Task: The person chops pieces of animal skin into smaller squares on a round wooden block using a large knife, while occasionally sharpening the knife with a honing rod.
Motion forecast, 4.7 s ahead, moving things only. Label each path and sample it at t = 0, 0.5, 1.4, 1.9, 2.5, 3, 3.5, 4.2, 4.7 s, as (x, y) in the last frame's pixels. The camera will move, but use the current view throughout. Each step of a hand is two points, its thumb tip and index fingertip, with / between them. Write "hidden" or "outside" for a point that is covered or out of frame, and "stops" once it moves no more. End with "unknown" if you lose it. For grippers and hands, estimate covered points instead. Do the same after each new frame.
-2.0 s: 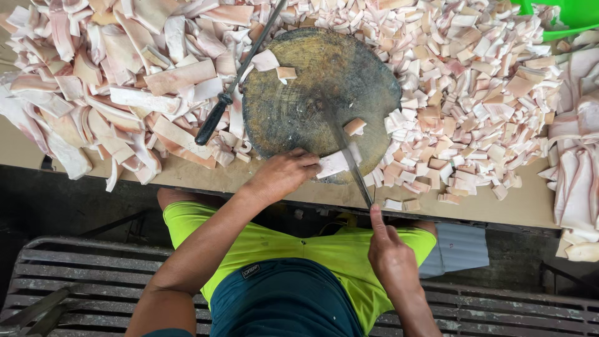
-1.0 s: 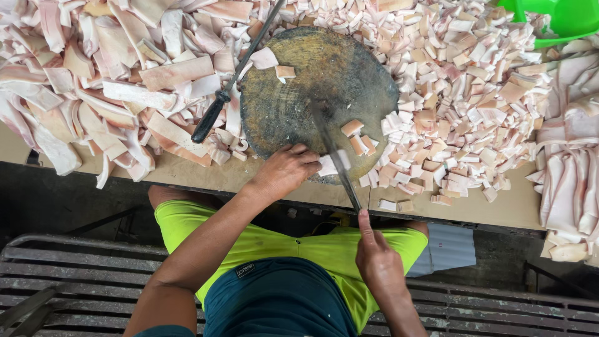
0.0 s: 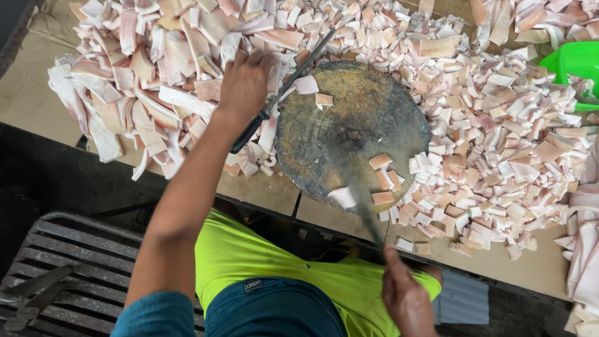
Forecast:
large machete-like knife: (363, 208) (403, 189) (424, 189) (422, 203) (437, 189) (415, 204) (402, 205) (394, 200) (439, 185)
pale pink skin strip: (343, 198) (384, 180) hidden hidden hidden hidden hidden hidden hidden
white skin strip: hidden hidden (371, 193) (381, 197) (394, 193) (375, 195) (366, 197) (358, 195) hidden
skin strip with tan rind: (210, 90) (210, 90) (210, 90) (210, 90) (210, 90) (210, 90) (210, 90) (210, 90) (224, 79)
left hand: (260, 78)/(268, 63) (283, 32)/(283, 27) (352, 207)/(355, 185) (358, 207)/(364, 197) (376, 201)/(375, 188) (362, 209)/(361, 194) (358, 207)/(355, 194) (338, 197)/(333, 175) (226, 83)/(242, 65)
right hand: (390, 265)/(390, 242) (411, 257)/(421, 236) (419, 267)/(436, 245) (423, 283)/(435, 259) (431, 271)/(447, 251) (422, 280)/(431, 256) (416, 280)/(425, 254) (398, 284)/(411, 261) (434, 241)/(449, 222)

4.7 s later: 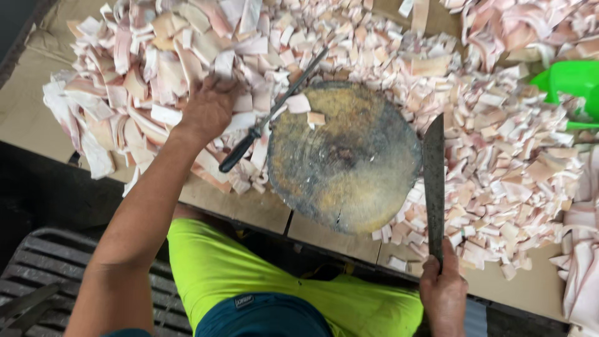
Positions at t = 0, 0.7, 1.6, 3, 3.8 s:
large machete-like knife: (434, 201) (416, 204) (413, 221) (382, 213) (417, 218)
skin strip with tan rind: (225, 97) (286, 129) (360, 215) (338, 212) hidden
left hand: (227, 101)/(242, 84) (290, 136)/(293, 125) (345, 232)/(350, 212) (324, 215)/(329, 209) (222, 107)/(226, 98)
right hand: (431, 257)/(445, 239) (405, 266)/(420, 243) (419, 307)/(430, 278) (392, 300)/(402, 273) (416, 283)/(430, 261)

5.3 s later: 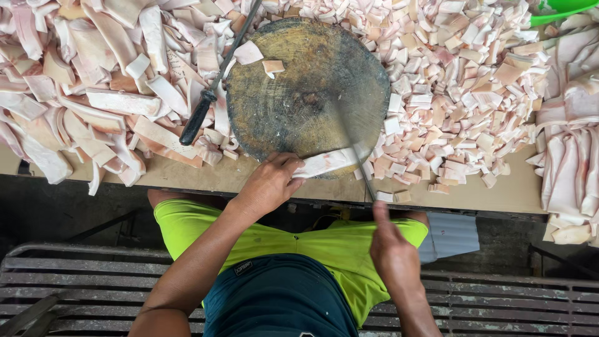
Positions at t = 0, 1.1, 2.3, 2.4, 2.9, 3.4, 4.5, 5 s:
large machete-like knife: (359, 164) (375, 157) (332, 169) (331, 163) (337, 171) (350, 158) (374, 150) (392, 141)
long white skin strip: (326, 163) (317, 164) (310, 161) (311, 160) (315, 158) hidden hidden hidden
narrow white skin strip: (154, 42) (154, 42) (154, 42) (154, 42) (154, 42) (155, 13) (326, 156) (327, 158)
left hand: (300, 182)/(299, 165) (307, 178)/(305, 165) (316, 180)/(302, 152) (315, 183)/(304, 154) (249, 142)/(236, 119) (164, 25)/(145, 3) (309, 173)/(311, 161) (316, 172)/(313, 165)
right hand: (383, 229)/(389, 203) (395, 236)/(402, 210) (360, 235)/(363, 207) (361, 232)/(361, 202) (366, 227)/(364, 206) (372, 224)/(376, 200) (383, 228)/(391, 204) (382, 232)/(389, 208)

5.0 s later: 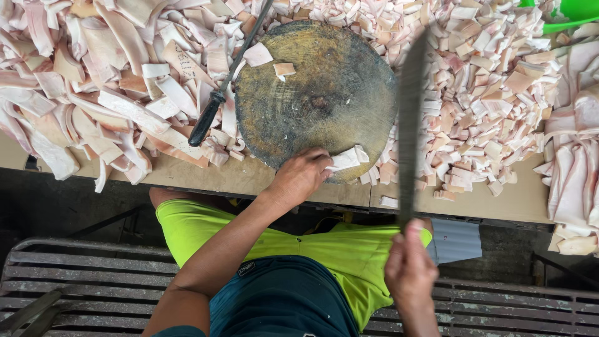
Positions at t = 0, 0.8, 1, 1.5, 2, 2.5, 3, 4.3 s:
large machete-like knife: (408, 145) (392, 147) (353, 162) (343, 176) (398, 141) (395, 133) (398, 146) (399, 160)
narrow white skin strip: (343, 160) (335, 163) (338, 161) (331, 165) hidden hidden hidden hidden
long stamped pink skin strip: hidden hidden hidden hidden hidden hidden outside (267, 66)
left hand: (330, 173)/(328, 166) (332, 178)/(328, 163) (333, 180)/(328, 163) (283, 143)/(284, 130) (162, 23)/outside outside (164, 6)/outside (284, 114)/(292, 102)
right hand: (395, 236)/(403, 212) (397, 240)/(407, 216) (377, 240)/(382, 213) (378, 245)/(381, 220) (402, 203)/(413, 183) (392, 196)/(407, 173) (390, 206)/(407, 184) (392, 212)/(407, 187)

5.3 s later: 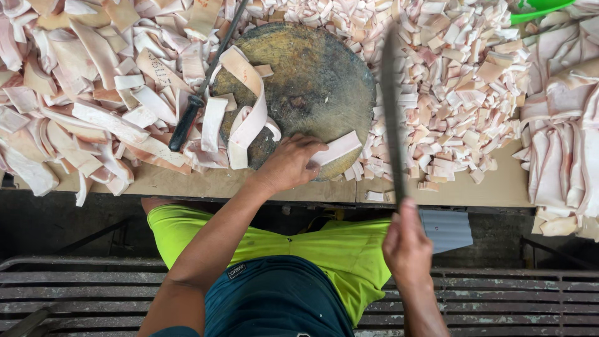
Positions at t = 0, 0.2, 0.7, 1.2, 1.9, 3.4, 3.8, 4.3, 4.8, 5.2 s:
large machete-like knife: (393, 131) (368, 152) (375, 147) (387, 141) (342, 161) (383, 158) (424, 133) (392, 140) (351, 159) (392, 138)
long stamped pink skin strip: (256, 94) (256, 94) (256, 94) (256, 94) (256, 94) (322, 150) (317, 164) stops
left hand: (317, 169)/(323, 148) (319, 168)/(325, 149) (311, 177)/(312, 157) (299, 176)/(312, 166) (306, 173)/(315, 165) (303, 161)/(309, 150) (291, 178)/(294, 164) (294, 177)/(297, 162) (299, 177)/(301, 161) (305, 174)/(303, 155)
right hand: (393, 222)/(405, 198) (394, 225)/(399, 197) (397, 225)/(403, 198) (396, 229)/(407, 202) (374, 229)/(375, 201) (392, 221)/(400, 197) (408, 228)/(424, 205) (390, 232)/(397, 205) (380, 227)/(383, 200) (399, 234)/(413, 212)

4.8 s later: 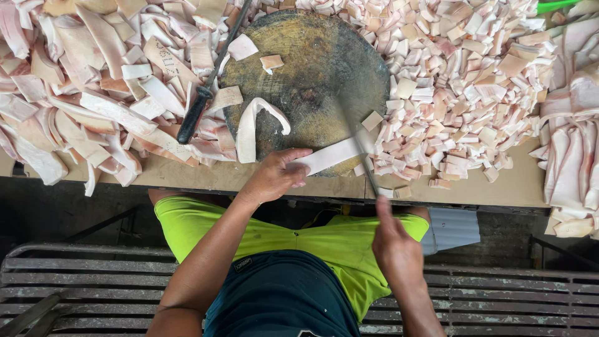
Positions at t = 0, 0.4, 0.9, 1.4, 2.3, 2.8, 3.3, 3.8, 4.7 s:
large machete-like knife: (361, 154) (405, 134) (412, 132) (391, 142) (397, 138) (397, 138) (384, 139) (342, 156) (388, 125)
curved tapered white skin strip: (255, 107) (255, 107) (255, 107) (255, 107) (255, 107) (255, 107) (255, 107) (252, 108) (301, 159)
left hand: (307, 172)/(310, 155) (314, 169)/(312, 149) (342, 147)/(338, 132) (304, 180)/(303, 160) (319, 174)/(315, 157) (327, 168)/(323, 153) (330, 175)/(318, 153) (257, 132)/(240, 99) (303, 156)/(305, 151)
right hand: (389, 224)/(393, 198) (408, 233)/(424, 210) (408, 226)/(425, 204) (400, 229)/(412, 205) (403, 230)/(414, 205) (395, 230)/(405, 206) (384, 236)/(393, 209) (370, 237)/(373, 210) (399, 217)/(410, 193)

